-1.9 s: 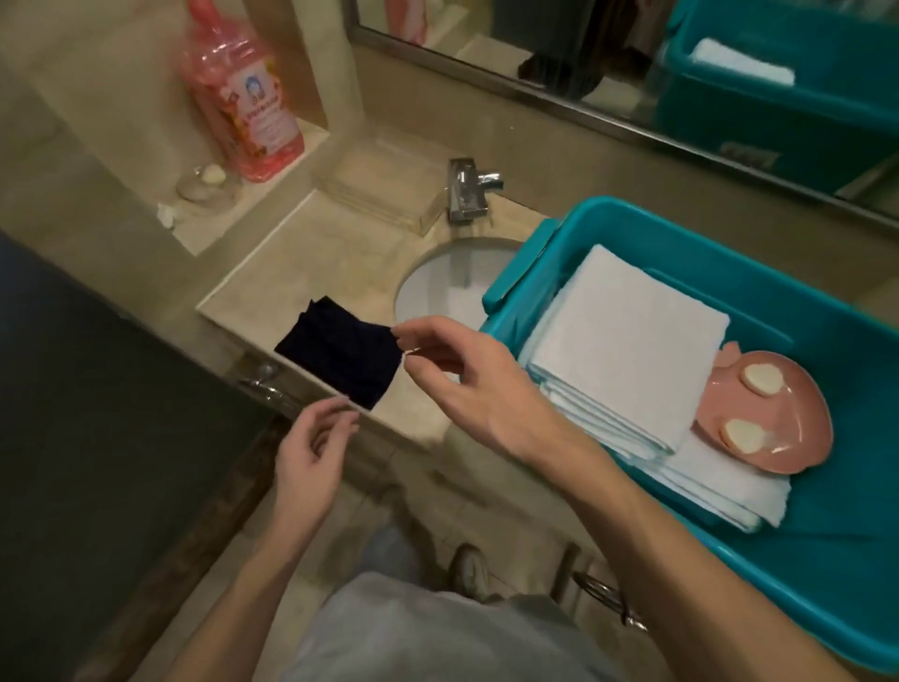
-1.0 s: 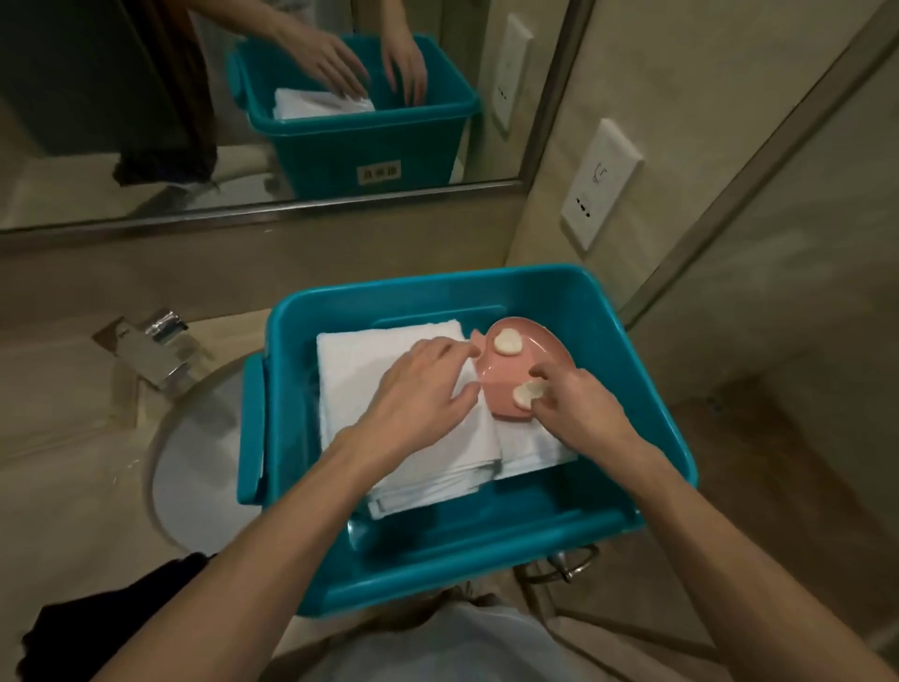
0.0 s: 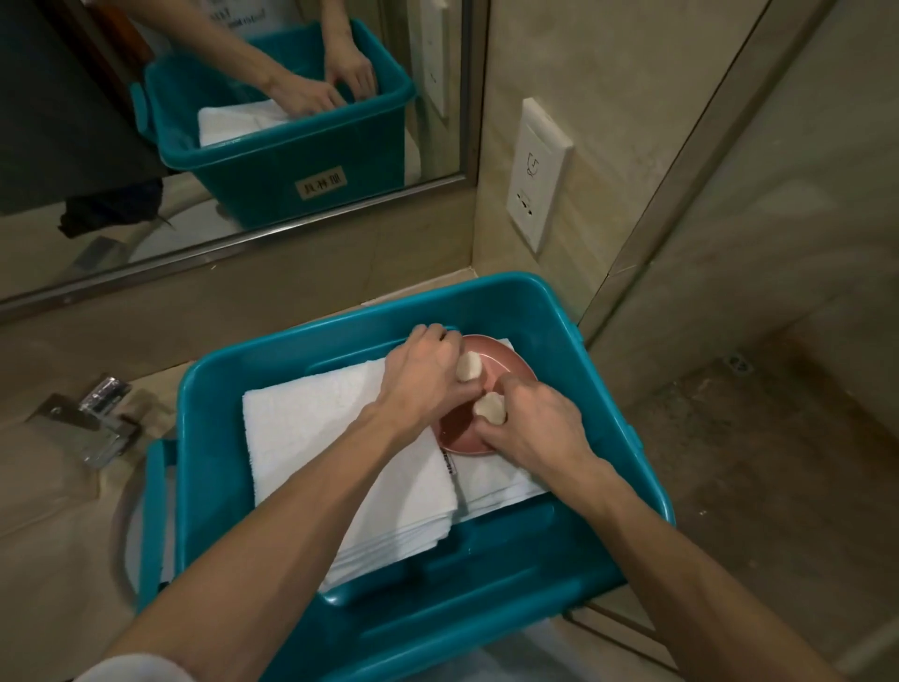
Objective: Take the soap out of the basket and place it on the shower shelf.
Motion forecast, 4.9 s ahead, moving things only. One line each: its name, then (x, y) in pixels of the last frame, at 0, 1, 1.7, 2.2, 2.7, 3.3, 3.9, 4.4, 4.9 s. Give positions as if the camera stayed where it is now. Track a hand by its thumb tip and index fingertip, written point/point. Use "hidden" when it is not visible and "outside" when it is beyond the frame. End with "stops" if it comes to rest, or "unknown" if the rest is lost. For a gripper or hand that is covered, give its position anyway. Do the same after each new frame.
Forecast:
small white soap: (468, 367) (402, 488) outside outside outside outside (847, 547) (835, 440) outside
small white soap: (489, 408) (425, 517) outside outside outside outside outside outside outside
left hand: (484, 376)/(459, 352) (395, 532)/(405, 514) outside outside outside outside (862, 565)/(862, 556) (861, 439)/(843, 444) outside
right hand: (478, 413)/(502, 405) (401, 521)/(425, 474) outside outside outside outside outside outside outside

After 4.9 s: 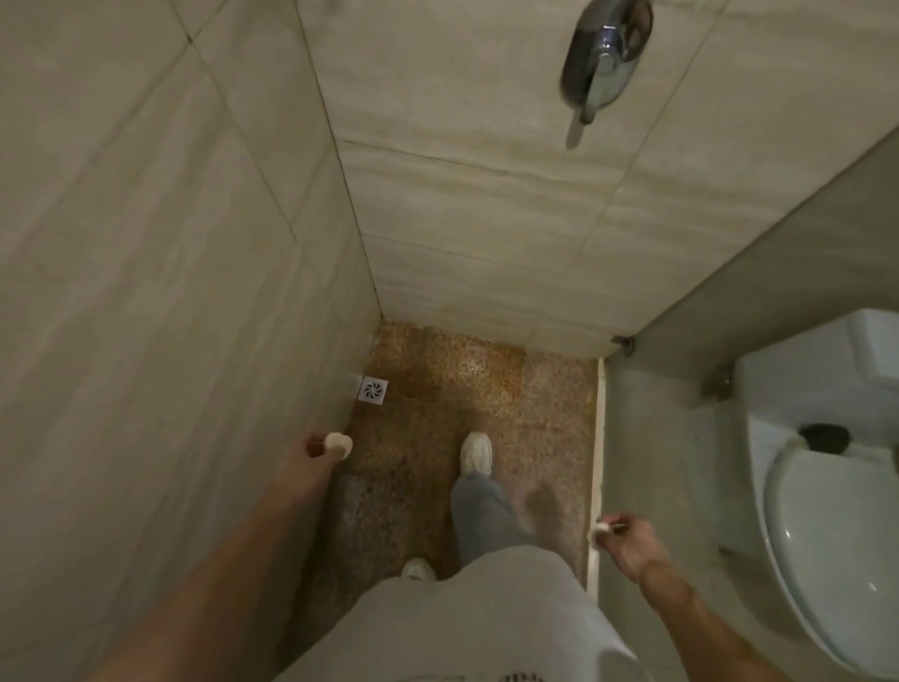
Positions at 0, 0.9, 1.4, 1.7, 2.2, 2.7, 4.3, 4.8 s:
small white soap: (337, 446) (318, 86) outside outside outside outside hidden hidden
small white soap: (600, 532) outside outside outside outside outside hidden hidden
left hand: (341, 450)/(338, 444) (326, 97)/(310, 78) outside outside outside outside unknown
right hand: (595, 540)/(597, 533) outside outside outside outside outside (589, 500)/(586, 507) (395, 632)/(398, 631)

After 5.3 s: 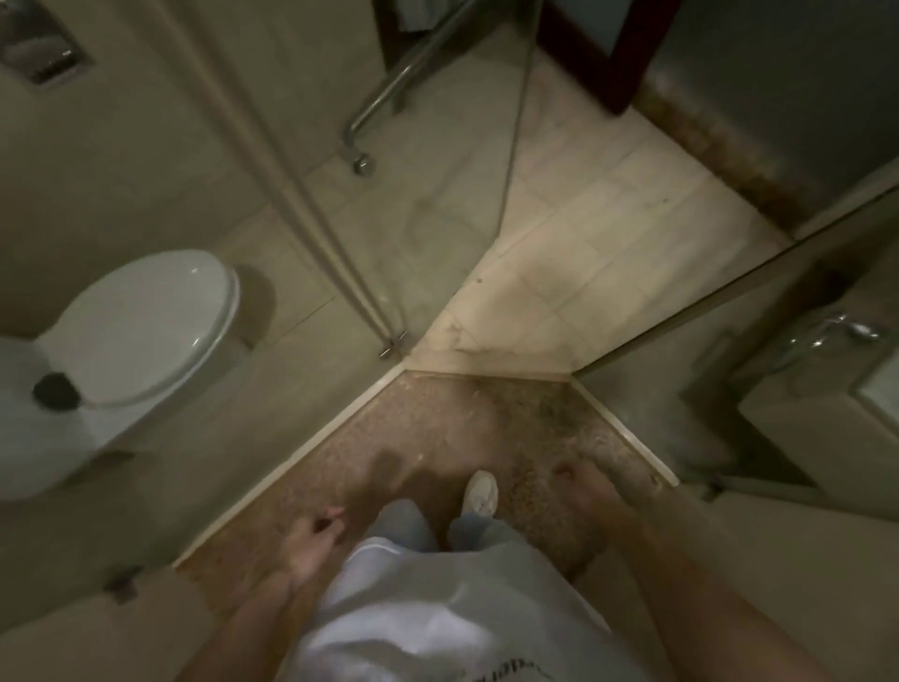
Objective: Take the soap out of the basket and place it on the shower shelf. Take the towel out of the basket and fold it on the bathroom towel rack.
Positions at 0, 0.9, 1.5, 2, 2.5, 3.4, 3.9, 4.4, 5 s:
left hand: (338, 530)/(346, 524) (552, 162)/(552, 164) (554, 155)/(550, 163) (706, 82)/(701, 91) (827, 77)/(817, 84) outside outside outside outside
right hand: (554, 484)/(553, 486) (619, 336)/(618, 344) (696, 232)/(692, 234) (733, 249)/(731, 244) (807, 237)/(799, 243) outside outside outside outside

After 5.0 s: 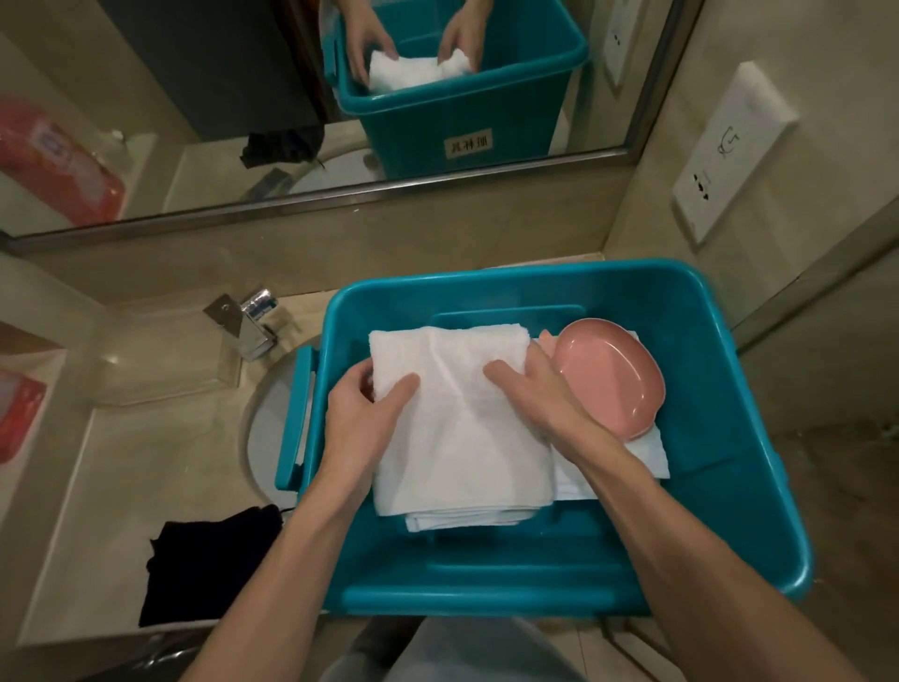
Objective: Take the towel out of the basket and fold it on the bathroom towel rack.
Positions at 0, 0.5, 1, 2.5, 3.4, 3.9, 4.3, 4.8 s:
left hand: (412, 377)/(393, 361) (416, 369)/(417, 344) unknown
right hand: (491, 362)/(494, 349) (519, 388)/(540, 373) unknown

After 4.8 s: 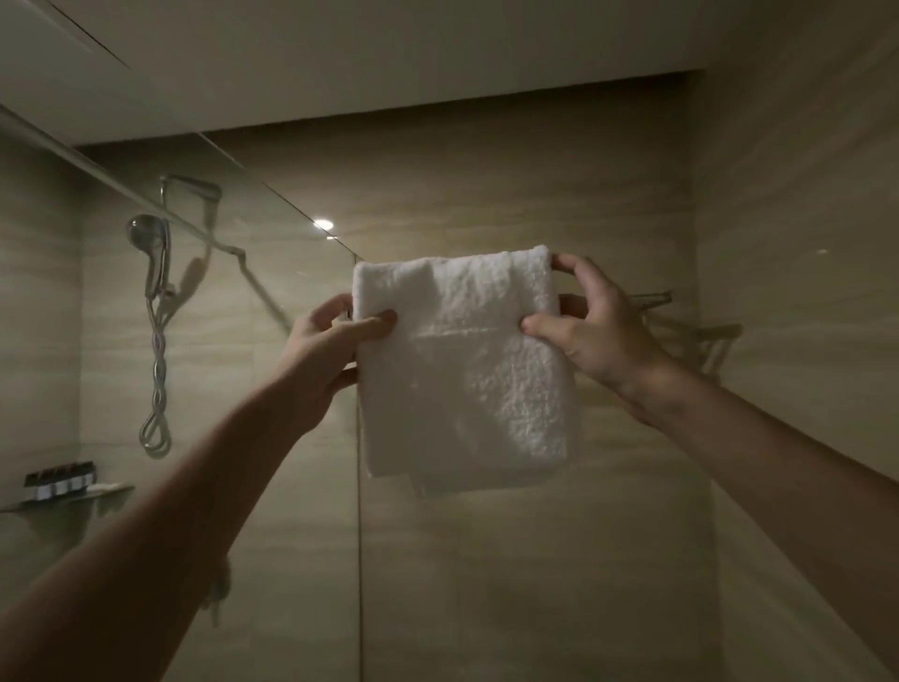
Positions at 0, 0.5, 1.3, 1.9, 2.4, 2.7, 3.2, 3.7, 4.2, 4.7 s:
folded plain white towel: (462, 366) (419, 369) (445, 281) (446, 296) (438, 296) (438, 296) hidden hidden hidden hidden
left hand: (393, 319)/(388, 305) (382, 339)/(375, 327) (412, 261)/(407, 255) (424, 277)/(420, 284) (424, 320)/(406, 294) (439, 426)/(431, 410) outside outside outside unknown
right hand: (523, 318)/(536, 259) (452, 342)/(468, 305) (462, 259)/(475, 243) (443, 271)/(449, 277) (433, 329)/(435, 285) (468, 449)/(465, 405) outside unknown

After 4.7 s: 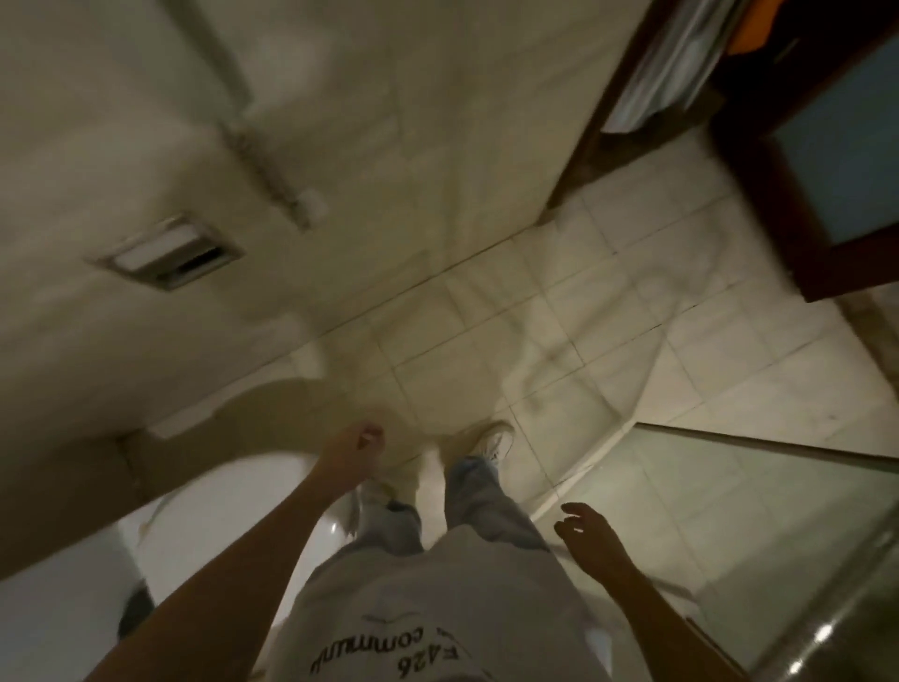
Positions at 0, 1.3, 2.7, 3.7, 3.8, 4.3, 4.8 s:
left hand: (378, 446)/(383, 441) (712, 135)/(699, 142) outside outside outside unknown
right hand: (556, 531)/(562, 516) (721, 357)/(707, 363) outside outside outside outside outside

